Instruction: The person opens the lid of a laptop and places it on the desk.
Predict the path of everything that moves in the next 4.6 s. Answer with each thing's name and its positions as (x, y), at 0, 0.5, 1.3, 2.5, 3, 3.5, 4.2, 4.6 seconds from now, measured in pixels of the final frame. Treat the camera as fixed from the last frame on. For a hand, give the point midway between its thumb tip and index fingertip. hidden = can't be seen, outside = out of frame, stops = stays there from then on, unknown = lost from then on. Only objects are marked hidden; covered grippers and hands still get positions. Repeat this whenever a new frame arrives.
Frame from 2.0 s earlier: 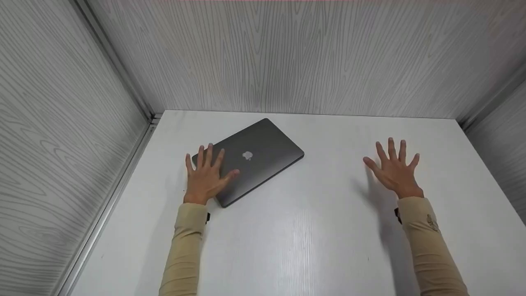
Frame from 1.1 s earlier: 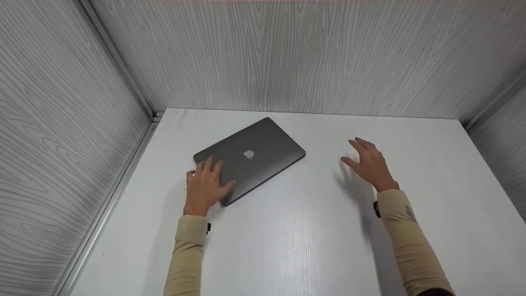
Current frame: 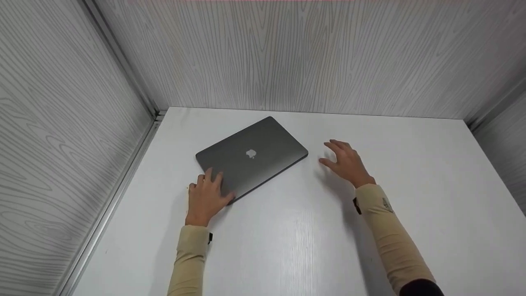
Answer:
right hand: (319, 148) (309, 150) (292, 154) (284, 155) stops

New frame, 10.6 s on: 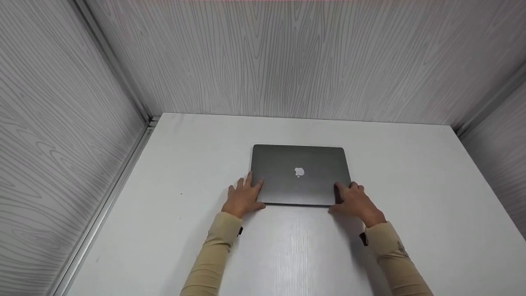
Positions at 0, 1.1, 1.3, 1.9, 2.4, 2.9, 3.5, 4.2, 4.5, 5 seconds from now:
right hand: (329, 193) (330, 191) (330, 191) (331, 193) (333, 190) (335, 189) (341, 187) (341, 187) (341, 188) (331, 188)

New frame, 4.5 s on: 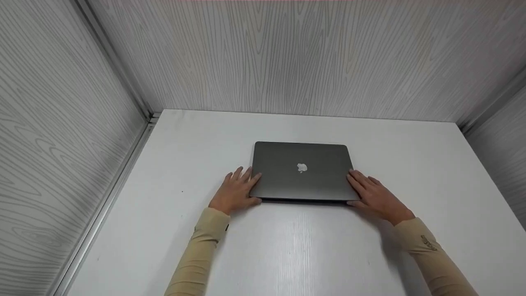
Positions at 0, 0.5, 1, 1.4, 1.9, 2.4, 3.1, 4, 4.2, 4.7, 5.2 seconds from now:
left hand: (257, 184) (258, 184) (257, 183) (257, 186) (251, 187) (260, 213) unknown
right hand: (344, 186) (333, 187) (303, 186) (302, 186) (302, 186) (302, 187) (312, 185) (335, 192) (342, 193) (347, 193) (351, 185)

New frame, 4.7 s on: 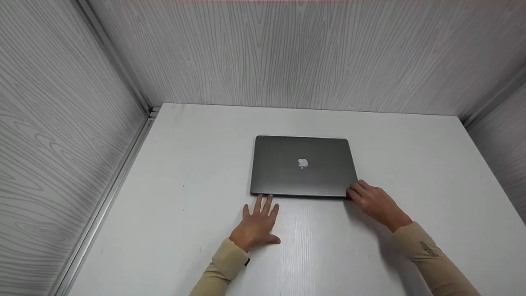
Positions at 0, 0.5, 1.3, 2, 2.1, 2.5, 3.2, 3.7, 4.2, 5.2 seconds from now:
right hand: (347, 187) (352, 179) (353, 175) (356, 165) (357, 163) (360, 163) (362, 160) (362, 150) (362, 142) (364, 133)

